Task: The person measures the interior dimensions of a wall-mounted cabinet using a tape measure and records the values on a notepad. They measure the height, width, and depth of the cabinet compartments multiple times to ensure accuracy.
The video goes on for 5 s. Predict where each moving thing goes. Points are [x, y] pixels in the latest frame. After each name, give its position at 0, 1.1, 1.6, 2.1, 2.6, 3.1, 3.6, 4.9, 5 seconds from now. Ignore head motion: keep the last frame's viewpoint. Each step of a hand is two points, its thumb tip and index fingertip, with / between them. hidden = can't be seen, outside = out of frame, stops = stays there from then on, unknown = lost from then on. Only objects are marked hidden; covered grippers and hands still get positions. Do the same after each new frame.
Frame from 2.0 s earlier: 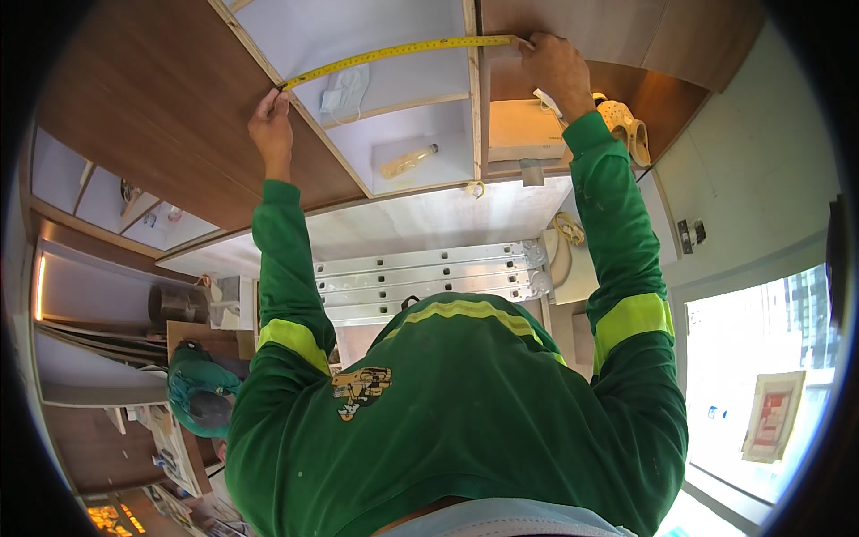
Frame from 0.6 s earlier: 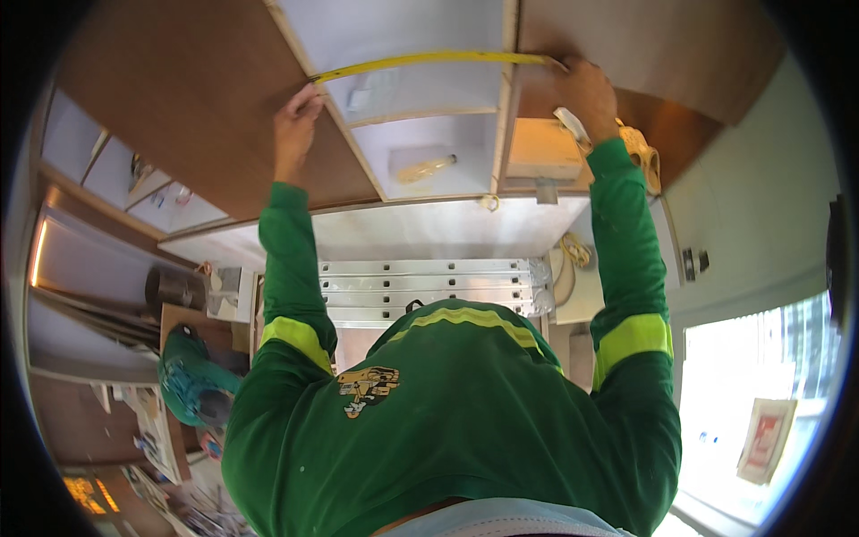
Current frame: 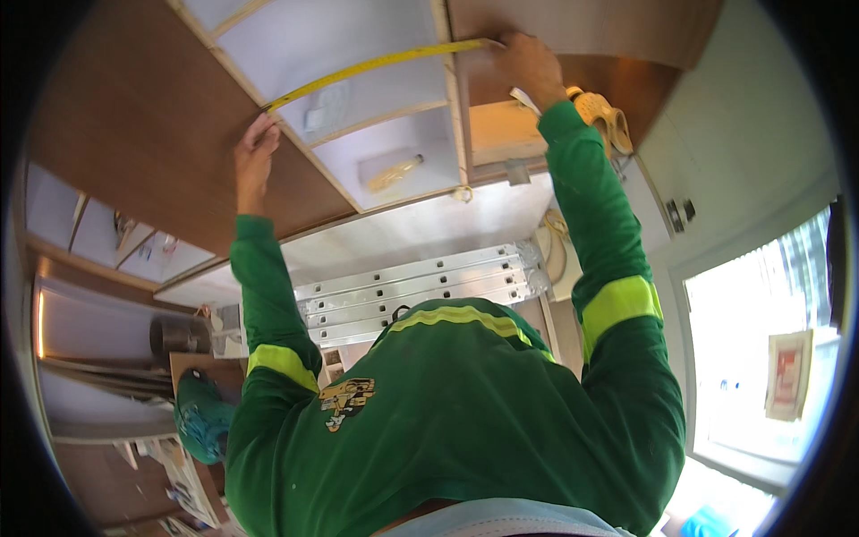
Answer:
red tape measure with yellow blade: [383, 60] [380, 64] [385, 64] [403, 136] [409, 146] [409, 151] [423, 151] stops
left hand: [276, 128]/[269, 116] [268, 105]/[262, 99] [267, 104]/[260, 99] [307, 153]/[302, 149] [327, 172]/[320, 166] [326, 177]/[323, 175] [335, 177]/[330, 175] [406, 386]/[408, 387] [403, 383]/[405, 383]
right hand: [491, 45]/[506, 47] [500, 46]/[514, 54] [496, 52]/[507, 59] [492, 132]/[502, 135] stops

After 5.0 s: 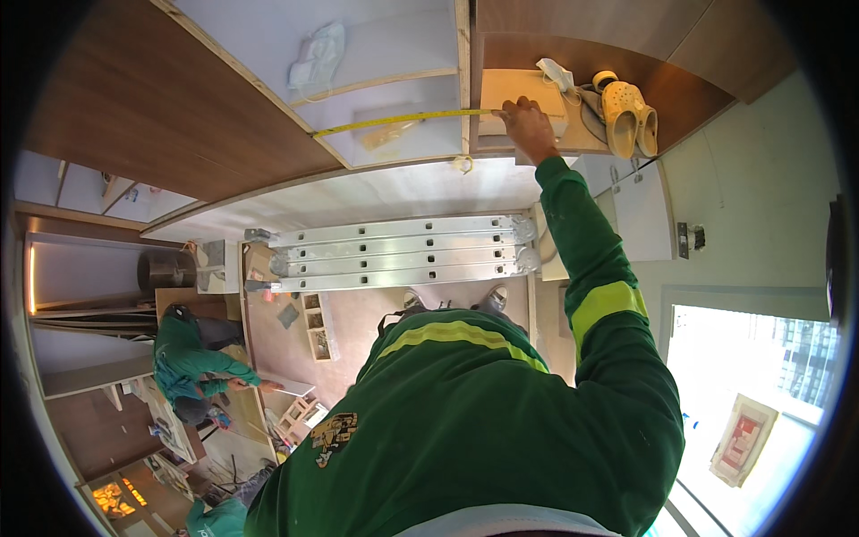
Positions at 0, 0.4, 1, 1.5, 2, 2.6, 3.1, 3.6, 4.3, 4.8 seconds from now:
red tape measure with yellow blade: [416, 115] [414, 118] [397, 119] [403, 119] [407, 116] [411, 117] [412, 116] stops
left hand: [373, 345]/[375, 344] [367, 332]/[368, 326] [354, 267]/[348, 265] [320, 136]/[312, 133] [318, 131]/[314, 129] [319, 133]/[316, 129] [316, 136]/[314, 133] [311, 133]/[309, 129] stops

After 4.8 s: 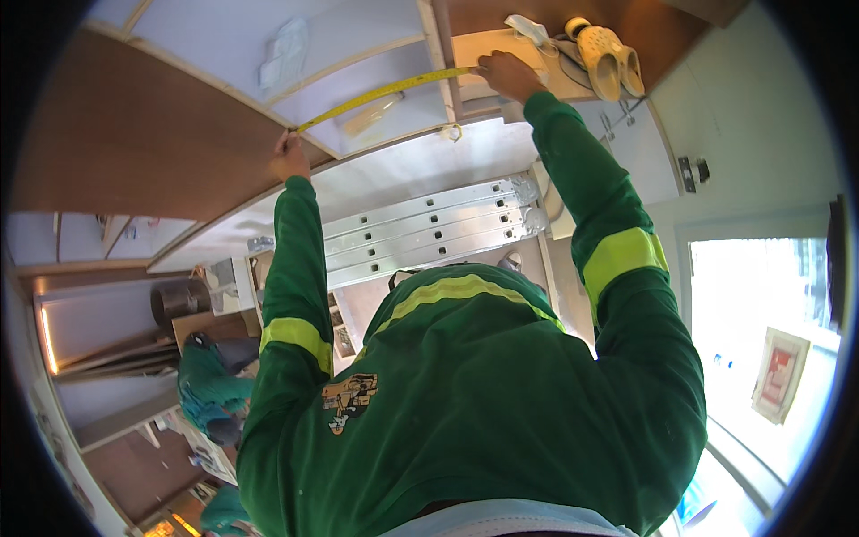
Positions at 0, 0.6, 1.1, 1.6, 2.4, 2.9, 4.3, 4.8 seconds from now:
red tape measure with yellow blade: [385, 90] [395, 111] [428, 238] [438, 253] [499, 296] [462, 317] [440, 354] [432, 388]
left hand: [292, 135]/[287, 131] [305, 148]/[310, 141] [332, 223]/[346, 216] [366, 223]/[383, 220] [458, 279]/[469, 275] [397, 306]/[408, 297] [416, 346]/[426, 343] [405, 382]/[414, 374]
right hand: [475, 73]/[480, 68] [501, 94]/[502, 91] [502, 251]/[496, 252] [495, 278]/[500, 281] [473, 284]/[486, 291] [469, 319]/[480, 323] [480, 292]/[496, 302] [462, 290]/[481, 299]

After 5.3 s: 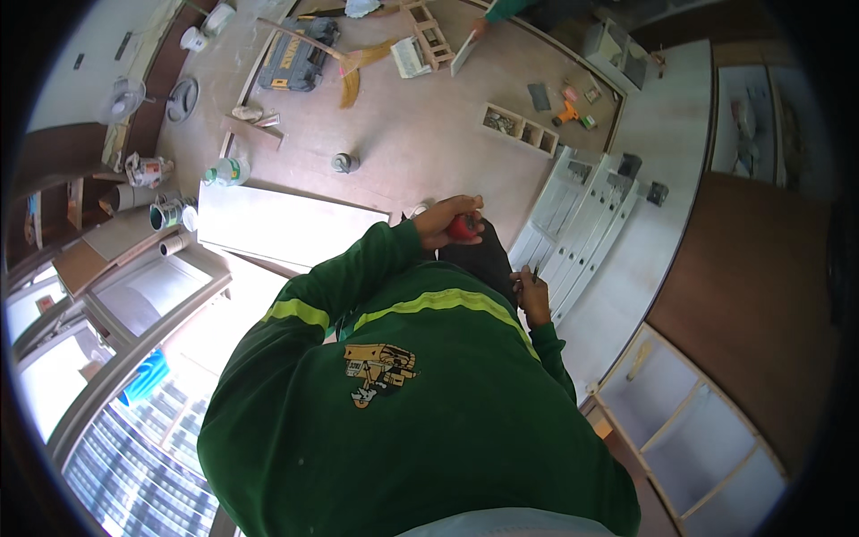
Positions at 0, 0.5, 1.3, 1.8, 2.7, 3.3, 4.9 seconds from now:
red tape measure with yellow blade: [463, 228] [413, 139] hidden hidden hidden hidden [562, 428]
worn paper notepad: [409, 56] [409, 56] [409, 64] [395, 71] [566, 264] [598, 482] [606, 493]
dark pen: [534, 274] [514, 123] [443, 92] [412, 81] [565, 330] [559, 502] [566, 436]
left hand: [476, 201]/[483, 208] [412, 118]/[414, 123] [385, 124]/[376, 115] [380, 118]/[376, 116] [546, 220]/[540, 219] [582, 438]/[584, 436] [564, 417]/[563, 417]
right hand: [527, 266]/[513, 279] [503, 120]/[507, 139] [415, 67]/[427, 68] [399, 84]/[402, 87] [584, 328]/[555, 312] [576, 499]/[578, 495] [572, 433]/[563, 428]

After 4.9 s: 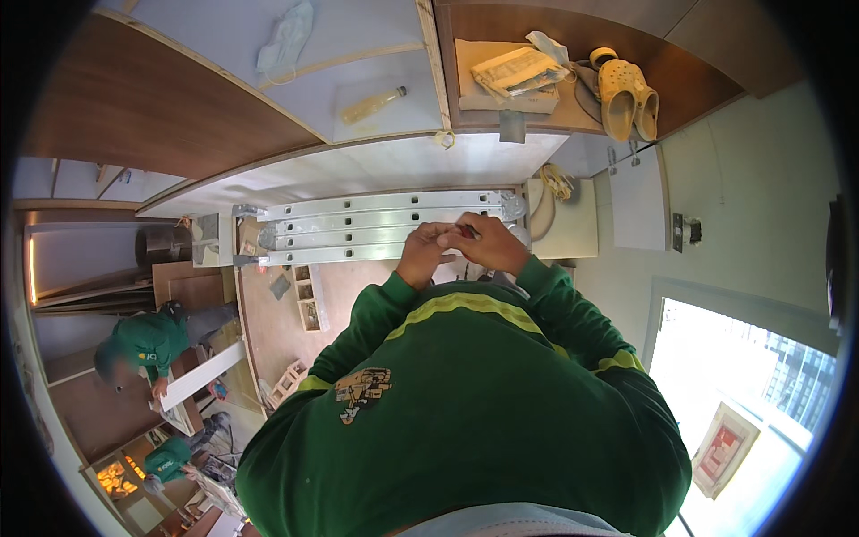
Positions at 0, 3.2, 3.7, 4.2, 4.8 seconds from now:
red tape measure with yellow blade: [464, 234] outside hidden hidden hidden
left hand: [450, 237]/[456, 231] [436, 9]/[442, 24] outside/[427, 8] outside/[422, 9] outside/[420, 9]

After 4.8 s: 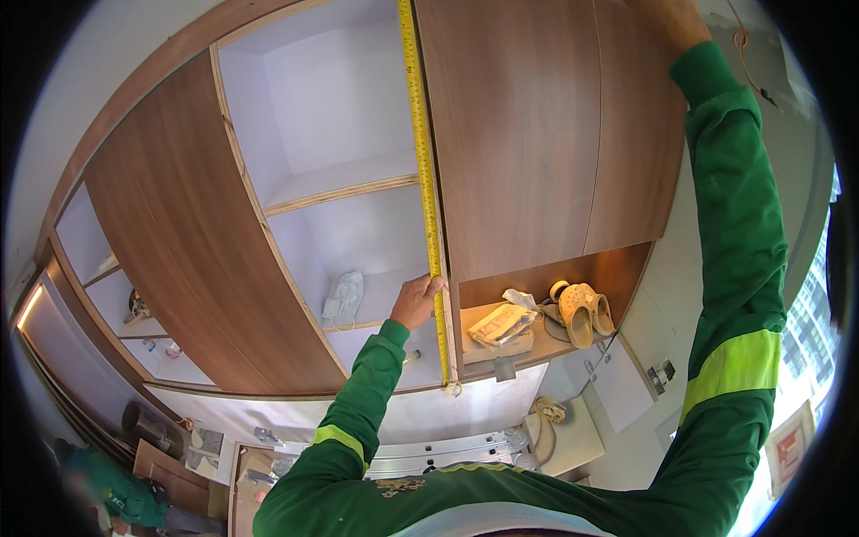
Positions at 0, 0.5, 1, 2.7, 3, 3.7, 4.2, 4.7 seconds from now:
red tape measure with yellow blade: [423, 148] [422, 153] [425, 153] [465, 321] [503, 432] [506, 434] [485, 372] [495, 375]
left hand: [442, 278]/[438, 286] [440, 278]/[438, 287] [442, 278]/[438, 286] [409, 361]/[412, 363] [472, 449]/[469, 444] [491, 434]/[504, 439] [480, 342]/[485, 358] [491, 354]/[491, 360]
right hand: outside outside outside [629, 255]/[633, 244] [534, 417]/[541, 413] [501, 430]/[507, 431] [505, 319]/[507, 311] [503, 317]/[501, 321]

